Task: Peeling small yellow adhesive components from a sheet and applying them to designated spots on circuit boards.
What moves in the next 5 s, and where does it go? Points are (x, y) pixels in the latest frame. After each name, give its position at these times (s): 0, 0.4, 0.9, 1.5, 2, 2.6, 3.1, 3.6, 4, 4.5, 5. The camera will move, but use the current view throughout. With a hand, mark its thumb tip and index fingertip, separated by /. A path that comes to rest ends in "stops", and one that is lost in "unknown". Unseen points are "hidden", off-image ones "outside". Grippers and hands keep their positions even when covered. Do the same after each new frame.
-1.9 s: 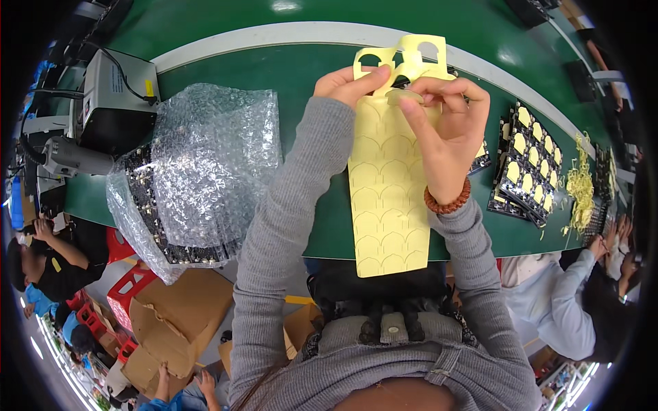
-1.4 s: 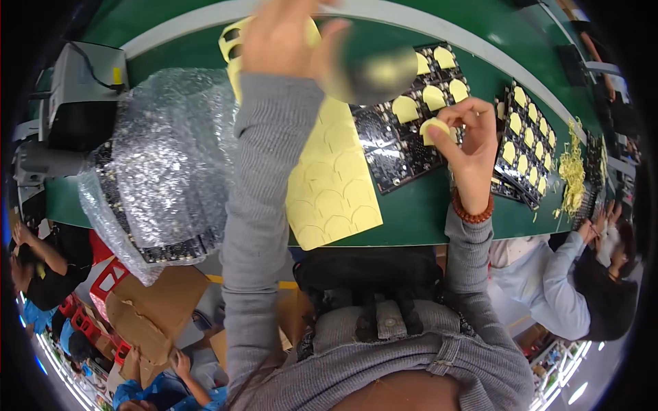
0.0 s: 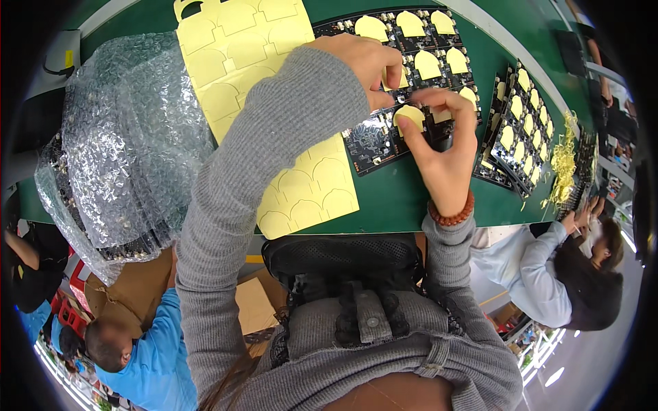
yellow die-cut adhesive sheet: (269, 118) (288, 119) (309, 80) (339, 94) (339, 97) (299, 113) (263, 133) stops
small yellow adhesive pad: hidden hidden hidden (396, 24) (399, 16) (449, 24) (346, 44) (332, 48) (333, 48) (324, 51) (340, 53)
left hand: (385, 98)/(378, 81) outside outside (383, 26)/(370, 7) outside outside (316, 15)/(293, 3) (312, 13)/(276, 17) (314, 9)/(279, 14) (311, 36)/(273, 29) (321, 44)/(295, 31)
right hand: (407, 121)/(429, 102) (400, 154)/(407, 122) (369, 10)/(355, 2) (441, 3)/(423, 9) (440, 13)/(462, 5) (452, 32)/(496, 24) (349, 44)/(376, 19) (337, 51)/(361, 23) (337, 52)/(362, 24) (330, 51)/(342, 30) (352, 43)/(352, 20)

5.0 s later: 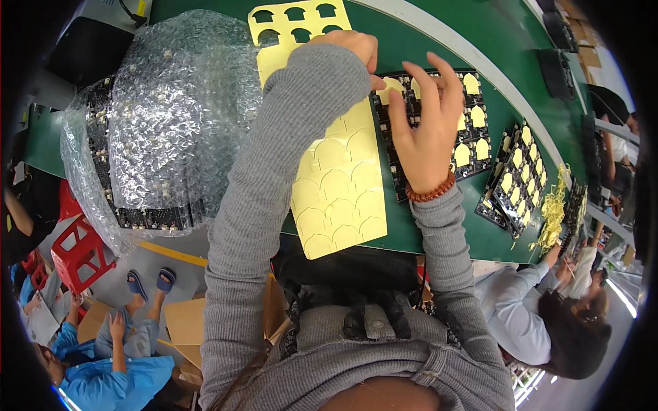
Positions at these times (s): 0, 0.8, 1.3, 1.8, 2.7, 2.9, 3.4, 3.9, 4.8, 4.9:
yellow die-cut adhesive sheet: (329, 144) (423, 108) (431, 115) (425, 118) (302, 76) (302, 76) (302, 76) (302, 76) (387, 75) (399, 67)
small yellow adhesive pad: hidden hidden (441, 76) (452, 74) (409, 140) (402, 133) (400, 133) (400, 132) (399, 147) (399, 147)
left hand: (376, 83)/(357, 65) (406, 1)/outside (431, 70)/(432, 45) (437, 44)/(433, 38) (403, 86)/(389, 74) (403, 86)/(382, 81) (410, 84)/(383, 75) (411, 85)/(383, 79) (403, 10)/outside outside
right hand: (406, 90)/(412, 72) (456, 78)/(437, 72) (482, 83)/(462, 81) (462, 89)/(498, 81) (415, 144)/(443, 116) (405, 136)/(433, 107) (402, 135)/(429, 109) (402, 137)/(421, 116) (435, 46)/(415, 28) (453, 43)/(432, 28)

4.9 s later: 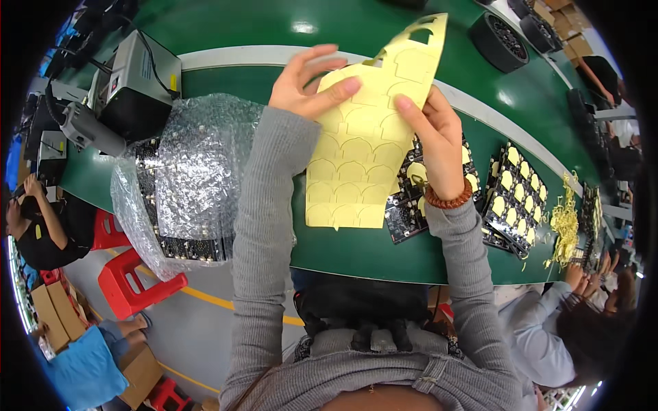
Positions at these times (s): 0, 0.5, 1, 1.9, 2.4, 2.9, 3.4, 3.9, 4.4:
yellow die-cut adhesive sheet: (365, 128) (380, 139) (389, 148) (391, 163) (331, 144) stops
small yellow adhesive pad: hidden (409, 81) (403, 87) (430, 115) (409, 221) (405, 220) stops
left hand: (354, 73)/(336, 46) (346, 68)/(340, 60) (352, 71)/(360, 64) (357, 82)/(359, 94) (404, 176)/(395, 160) (401, 190)/(391, 173) (403, 184)/(392, 173) (399, 190)/(392, 176) (406, 209)/(391, 201)
right hand: (404, 98)/(391, 87) (419, 103)/(400, 97) (416, 99)/(403, 110) (420, 128)/(461, 112) (411, 221)/(431, 203) (406, 218)/(423, 205) (405, 217)/(421, 206) (407, 227)/(411, 218) (409, 228)/(415, 213)

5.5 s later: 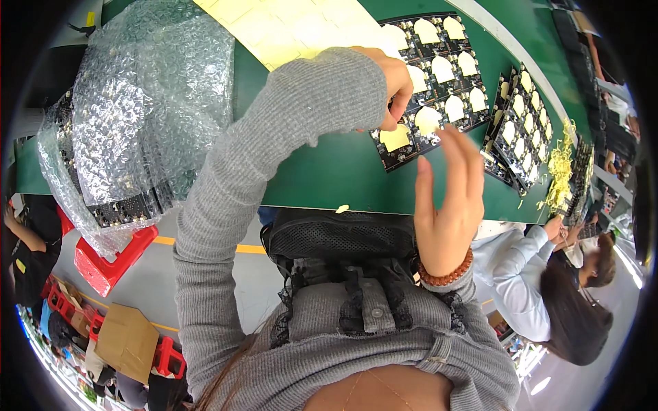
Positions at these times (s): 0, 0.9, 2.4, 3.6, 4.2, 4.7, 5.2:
yellow die-cut adhesive sheet: (293, 26) (243, 12) (321, 22) (344, 35) stops
black circuit board panel with yellow pads: (427, 84) (400, 118) (530, 149) stops
bubble wrap packaging: (136, 121) (136, 121) (136, 121) (136, 121) (128, 109) (137, 97) (134, 107)
small yellow adhesive pad: (428, 121) (389, 158) hidden hidden hidden hidden hidden
small yellow adhesive pad: (394, 137) (344, 164) hidden hidden hidden hidden hidden
left hand: (388, 124)/(376, 111) (338, 1)/outside (396, 65)/(393, 14) unknown
right hand: (433, 163)/(453, 131) (387, 192)/(407, 146) (546, 178)/(575, 157) unknown

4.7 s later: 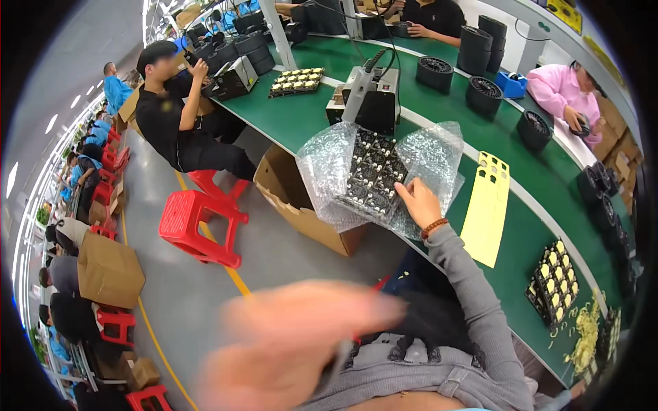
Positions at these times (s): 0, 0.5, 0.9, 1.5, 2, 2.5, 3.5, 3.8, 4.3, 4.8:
left hand: outside (456, 353)/(479, 342) (484, 306)/(489, 303) (314, 401)/(296, 387) (430, 396)/(505, 385) unknown
right hand: (399, 181)/(411, 190) (400, 190)/(411, 199) (398, 190)/(410, 202) (422, 206)/(428, 184) (537, 389)/(608, 339) (540, 377)/(607, 325) (598, 257)/(622, 228) (594, 266)/(613, 247) (592, 267)/(609, 252) (592, 271)/(598, 266)

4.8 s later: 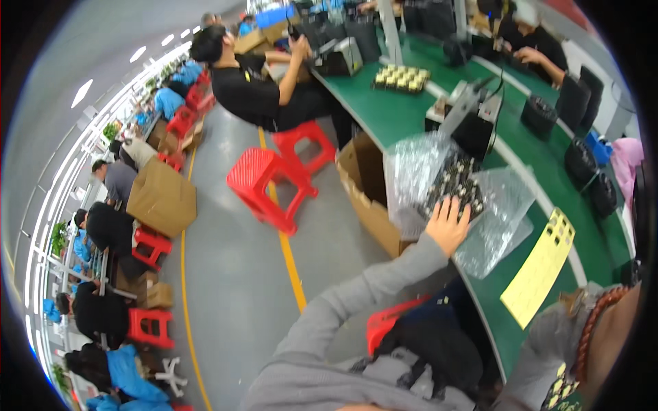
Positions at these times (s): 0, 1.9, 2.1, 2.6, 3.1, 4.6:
yellow die-cut adhesive sheet: (540, 267) (540, 267) (540, 267) (540, 267) (522, 267) (564, 241)
black circuit board panel: (454, 188) (521, 209) (578, 245) (547, 285) (558, 297) (513, 302)
left hand: (466, 229)/(465, 208) (444, 229)/(448, 201) (518, 268)/(526, 258) (524, 302)/(534, 301) (529, 253)/(535, 218) (566, 212)/(567, 212)

